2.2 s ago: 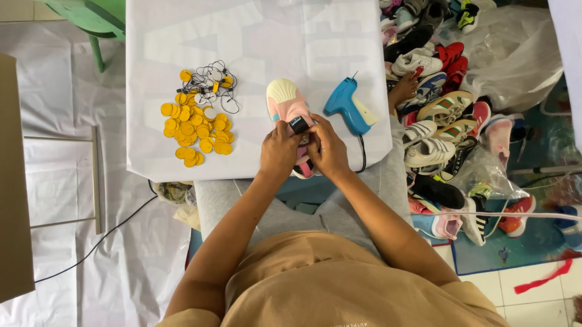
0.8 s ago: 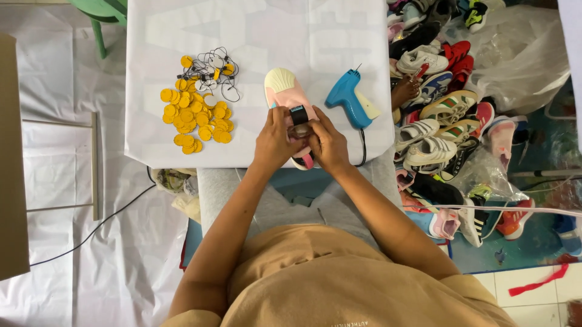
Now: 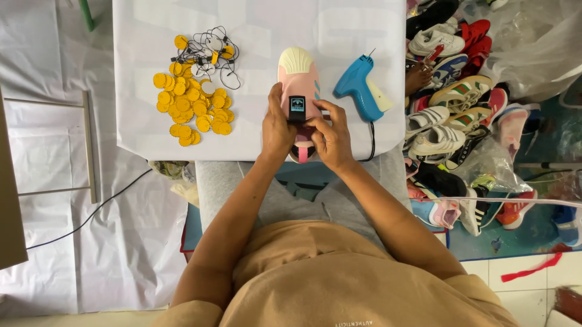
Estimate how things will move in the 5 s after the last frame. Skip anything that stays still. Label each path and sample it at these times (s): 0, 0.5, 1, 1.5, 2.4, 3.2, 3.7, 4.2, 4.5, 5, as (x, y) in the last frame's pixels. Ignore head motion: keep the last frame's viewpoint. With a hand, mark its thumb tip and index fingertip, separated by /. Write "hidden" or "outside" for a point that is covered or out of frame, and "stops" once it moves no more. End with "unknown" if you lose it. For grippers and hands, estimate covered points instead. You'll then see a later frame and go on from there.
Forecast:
left hand: (284, 125)/(279, 84) (307, 123)/(290, 90) (298, 115)/(291, 89) (295, 120)/(289, 89) stops
right hand: (320, 126)/(307, 126) (318, 126)/(312, 127) (317, 128)/(313, 120) (306, 115)/(307, 111) (305, 132)/(307, 117) (314, 132)/(303, 101) (317, 130)/(308, 117) (306, 136)/(304, 113) (306, 120)/(303, 114) (316, 122)/(305, 121)

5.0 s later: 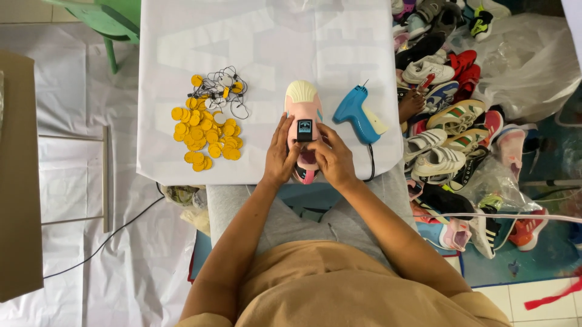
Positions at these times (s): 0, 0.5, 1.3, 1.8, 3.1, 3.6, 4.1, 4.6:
left hand: (300, 144)/(293, 117) (298, 145)/(293, 117) (298, 143)/(294, 117) (299, 145)/(295, 120) (314, 143)/(311, 140) (313, 143)/(306, 146) (310, 147)/(307, 146) (314, 151)/(310, 143)
right hand: (317, 145)/(307, 144) (316, 146)/(307, 144) (317, 147)/(309, 138) (305, 155)/(309, 128) (319, 156)/(321, 145) (316, 155)/(316, 145) stops

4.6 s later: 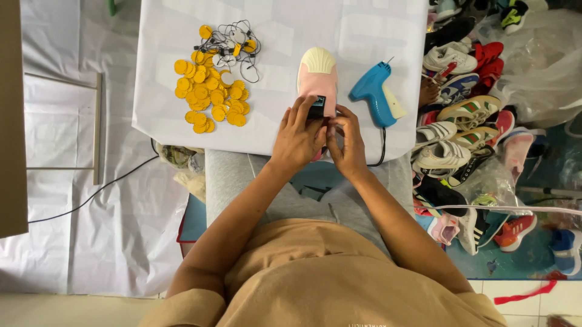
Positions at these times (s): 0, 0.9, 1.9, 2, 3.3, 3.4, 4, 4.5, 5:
round yellow tag with black string: (206, 32) hidden (244, 84) (240, 81) (287, 148) (281, 134) (282, 113) (283, 126) (309, 146)
left hand: (326, 128)/(322, 119) (203, 34)/(202, 24) (231, 77)/(225, 77) (223, 78)/(220, 79) (277, 117)/(280, 115) (276, 115)/(279, 115) (281, 120)/(283, 109) (281, 116)/(283, 114) (279, 117)/(285, 108)
right hand: (330, 131)/(331, 121) (333, 123)/(333, 117) (264, 87)/(260, 84) (275, 93)/(271, 90) (283, 104)/(283, 104) (287, 102)/(286, 104) (294, 102)/(282, 105) (294, 113)/(284, 105) (292, 106)/(287, 104)

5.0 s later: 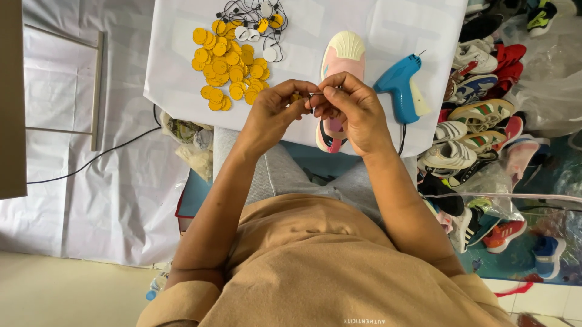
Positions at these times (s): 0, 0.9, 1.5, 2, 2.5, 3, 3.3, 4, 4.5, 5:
round yellow tag with black string: (337, 134) (258, 72) (284, 64) (324, 103) (350, 129) (367, 130) (370, 127) (367, 138) (377, 152) (379, 153)
left hand: (309, 101)/(317, 92) (227, 26)/(231, 28) (278, 64)/(272, 37) (314, 101)/(318, 92) (346, 129)/(348, 119) (358, 130)/(359, 132) (360, 129)/(363, 129) (359, 136)/(357, 124) (372, 159)/(372, 150) (374, 158)/(383, 148)
right hand: (328, 91)/(321, 88) (332, 86)/(329, 89) (342, 89)/(337, 89) (355, 109)/(351, 101) (361, 126)/(354, 116) (351, 138)/(348, 141) (342, 145)/(342, 135) (369, 161)/(367, 174) (370, 182)/(367, 186) (372, 179)/(369, 185)

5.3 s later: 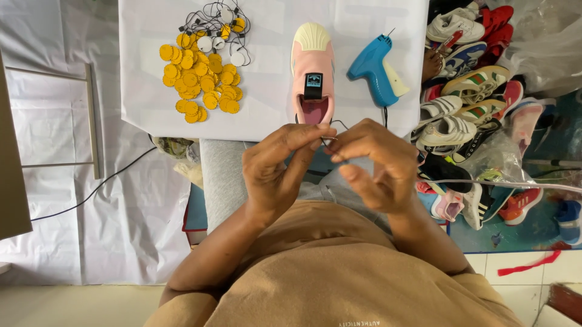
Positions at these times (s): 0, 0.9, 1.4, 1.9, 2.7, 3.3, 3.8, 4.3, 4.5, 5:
round yellow tag with black string: (328, 139) (326, 133) (332, 130) (333, 134) (328, 139) (350, 149) (334, 138) (341, 137) stops
left hand: (320, 142)/(327, 127) (318, 132)/(321, 123) (321, 139)/(326, 136) (323, 136)/(325, 136) (321, 148)/(330, 150) (338, 168)/(349, 169) (330, 154)/(340, 152) (337, 142)/(335, 137) (339, 142)/(337, 141) (334, 133)/(340, 127)
right hand: (342, 164)/(336, 164) (347, 131)/(340, 120) (328, 136)/(335, 139) (333, 139)/(335, 148) (334, 152)/(335, 151) (346, 139)/(346, 143) (342, 157)/(341, 151) (342, 144)/(341, 154) (342, 143)/(342, 157) (346, 139)/(343, 153)

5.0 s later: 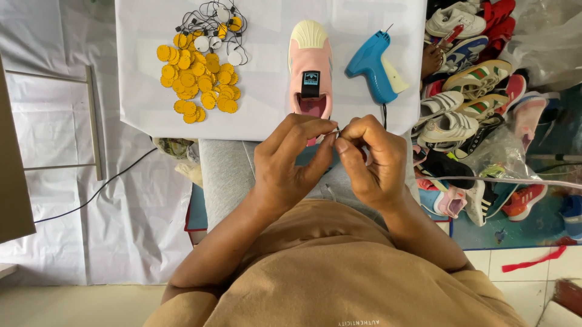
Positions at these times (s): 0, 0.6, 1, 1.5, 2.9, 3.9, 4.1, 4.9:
round yellow tag with black string: (337, 133) (342, 137) (330, 131) (330, 132) (327, 137) (311, 116) (311, 121) (303, 46)
left hand: (331, 131)/(337, 125) (335, 137)/(339, 130) (322, 130)/(325, 123) (324, 134)/(323, 129) (316, 134)/(320, 131) (298, 121)/(307, 107) (303, 118)/(314, 106) (295, 50)/(305, 41)
right hand: (343, 137)/(341, 151) (345, 137)/(347, 152) (355, 124)/(344, 120) (336, 132)/(337, 127) (411, 87)/(403, 88) (379, 99)/(381, 89) (368, 102)/(365, 101) (364, 56)/(359, 55)

